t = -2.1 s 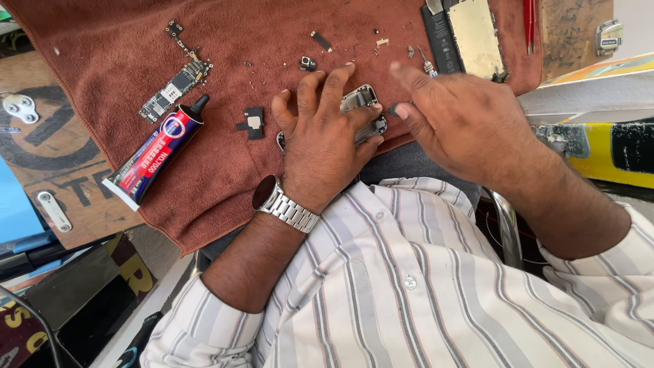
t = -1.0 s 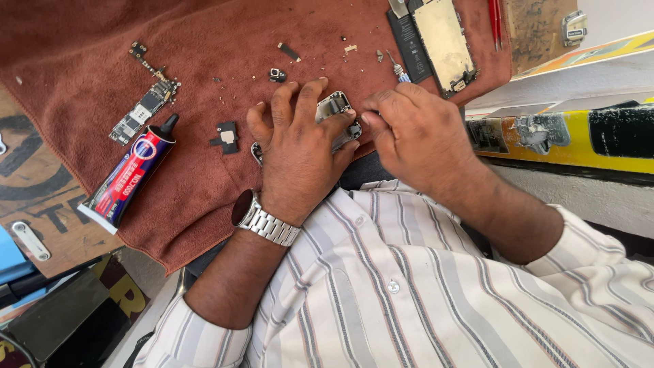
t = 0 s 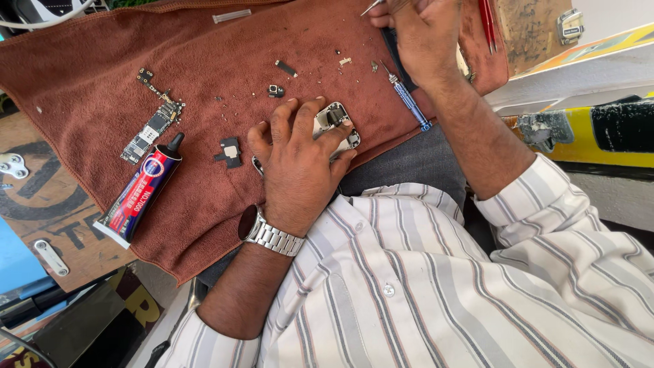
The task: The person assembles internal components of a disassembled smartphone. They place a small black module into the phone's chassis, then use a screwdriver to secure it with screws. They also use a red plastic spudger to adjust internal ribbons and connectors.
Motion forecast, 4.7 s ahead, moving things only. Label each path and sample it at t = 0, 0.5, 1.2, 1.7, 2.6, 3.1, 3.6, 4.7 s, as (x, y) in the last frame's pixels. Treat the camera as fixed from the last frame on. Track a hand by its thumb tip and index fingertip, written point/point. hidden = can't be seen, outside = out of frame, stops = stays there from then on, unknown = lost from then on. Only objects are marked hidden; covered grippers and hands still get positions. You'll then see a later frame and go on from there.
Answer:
grey precision screwdriver: (378, 3) (383, 15) (404, 18) (402, 16) (390, 89) (388, 93) (378, 117) (386, 97)
left hand: (352, 156)/(346, 131) (353, 155)/(346, 137) (354, 153)/(344, 141) (354, 152)/(344, 139) (342, 142)/(335, 131) (343, 143)/(337, 136) (338, 143)/(331, 136) (353, 161)/(348, 128)
right hand: outside (395, 1)/outside (396, 21)/outside (396, 22)/outside (385, 95)/(411, 42) (379, 102)/(413, 49) (365, 137)/(402, 84) (374, 111)/(420, 66)

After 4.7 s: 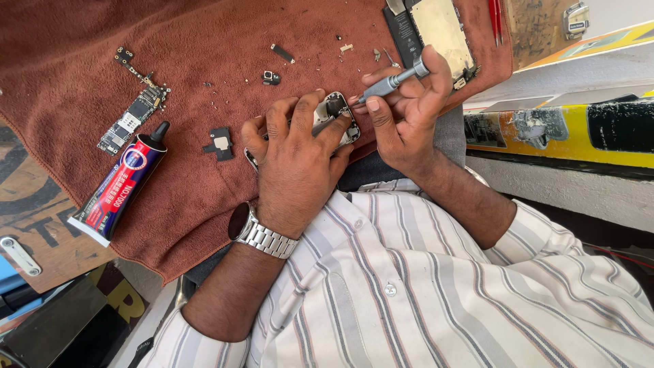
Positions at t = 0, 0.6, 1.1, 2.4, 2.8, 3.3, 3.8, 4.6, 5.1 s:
grey precision screwdriver: (387, 86) (356, 113) (323, 140) hidden (336, 125) (324, 138) (343, 138) outside outside
left hand: (350, 152)/(347, 118) (349, 151)/(345, 115) (346, 152)/(340, 118) (343, 151)/(338, 116) (340, 151)/(337, 118) (341, 153)/(336, 118) (341, 150)/(337, 119) (344, 152)/(337, 120) (337, 161)/(337, 110)
right hand: (373, 100)/(424, 54) (358, 120)/(378, 88) (377, 114)/(352, 86) (356, 128)/(339, 113) (351, 113)/(345, 92) (352, 127)/(355, 99) (351, 109)/(362, 107) outside (468, 14)/outside

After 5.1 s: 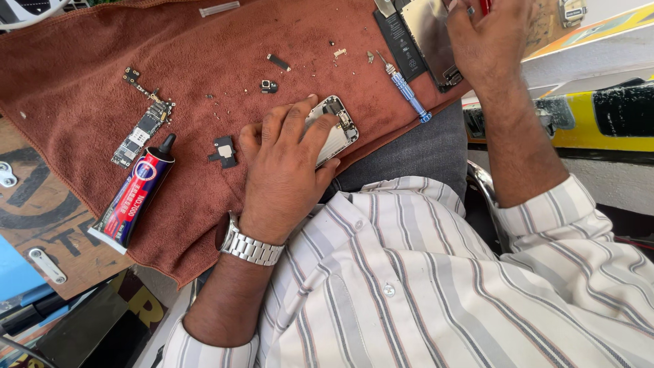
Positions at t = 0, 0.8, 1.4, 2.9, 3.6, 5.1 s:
silver smartphone chassis: (327, 131) (318, 129) (325, 127) (318, 132) (318, 128) (311, 125)
grey precision screwdriver: outside (446, 25) (446, 25) (446, 25) (446, 25) hidden
red tweezers: (484, 6) (484, 6) (484, 6) (477, 6) (456, 63) (387, 119)
left hand: (336, 167)/(334, 118) (334, 171)/(340, 142) (341, 141)/(335, 117) (334, 149)/(301, 94) (331, 148)/(304, 84) (333, 148)/(323, 116)
right hand: (462, 16)/outside (363, 138)/(357, 129) (361, 140)/(354, 131) (487, 24)/outside (412, 79)/(428, 60) (357, 115)/(361, 112)

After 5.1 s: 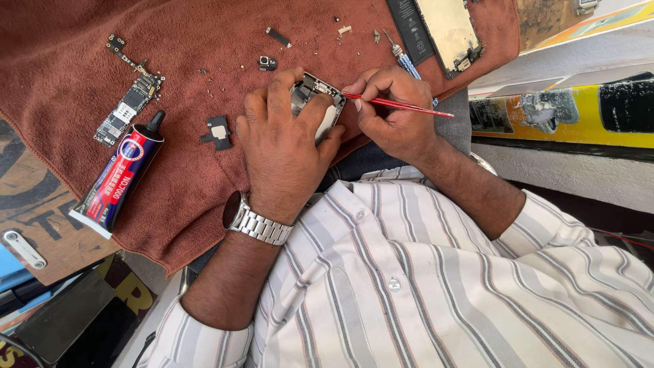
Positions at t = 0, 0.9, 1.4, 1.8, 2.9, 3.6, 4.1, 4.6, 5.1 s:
silver smartphone chassis: (315, 110) (314, 110) (318, 112) (317, 112) (319, 112) (319, 112) (319, 112) (320, 112) (328, 115)
red tweezers: (399, 105) (395, 105) (401, 114) (397, 112) (398, 111) (406, 109) (404, 110) (404, 110) (391, 145)
left hand: (337, 136)/(328, 102) (336, 132)/(321, 107) (331, 112)/(318, 83) (331, 111)/(319, 82) (332, 116)/(320, 83) (331, 112)/(321, 90) (331, 115)/(323, 97) (339, 112)/(325, 99) (318, 110)/(323, 83)
right hand: (363, 101)/(368, 98) (362, 103)/(366, 101) (365, 108)/(372, 101) (361, 104)/(368, 101) (362, 102)/(369, 101) (368, 104)/(376, 98) (367, 103)/(373, 100) (366, 103)/(372, 101) (358, 127)/(363, 126)

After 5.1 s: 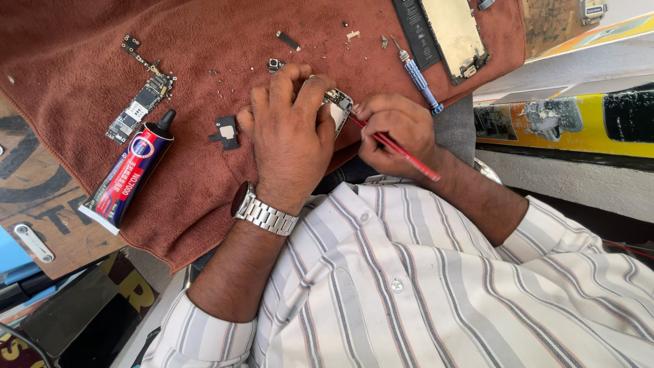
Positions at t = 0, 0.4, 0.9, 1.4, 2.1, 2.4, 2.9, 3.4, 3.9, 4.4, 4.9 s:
silver smartphone chassis: (334, 118) (330, 128) (326, 131) (325, 131) (327, 131) (326, 131) (324, 123) (326, 117) stops
red tweezers: (396, 147) (380, 161) (379, 158) (379, 153) (398, 134) (395, 131) (400, 117) (406, 113) (401, 116) (408, 107) (404, 108)
left hand: (324, 112)/(331, 86) (328, 116)/(326, 85) (331, 120)/(325, 87) (335, 114)/(320, 90) (337, 115)/(321, 88) (337, 113)/(321, 88) (336, 113)/(322, 88) (339, 119)/(330, 82) stops
right hand: (363, 129)/(369, 128) (356, 137)/(358, 136) (354, 138)/(358, 137) (355, 129)/(358, 132) (362, 115)/(374, 117) (360, 114)/(373, 115) (369, 109)/(377, 104) stops

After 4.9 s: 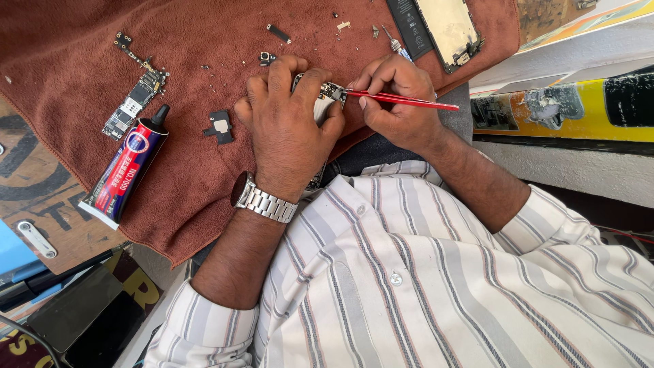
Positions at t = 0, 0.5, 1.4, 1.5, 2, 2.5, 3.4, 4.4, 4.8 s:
red tweezers: (402, 99) (413, 82) (406, 93) (407, 92) (406, 101) (392, 127) (389, 135) (426, 74) (424, 76)
left hand: (336, 112)/(326, 75) (334, 112)/(325, 77) (332, 115)/(326, 78) (332, 114)/(330, 77) (333, 115)/(334, 97) (332, 117)/(335, 95) (332, 115)/(333, 94) (334, 113)/(334, 84) (334, 112)/(332, 81)
right hand: (366, 98)/(375, 92) (371, 87)/(382, 79) (368, 96)/(377, 91) (366, 96)/(377, 90) (369, 104)/(380, 97) (357, 120)/(371, 113) (356, 122)/(368, 118) (395, 68)/(407, 60) (392, 70)/(406, 61)

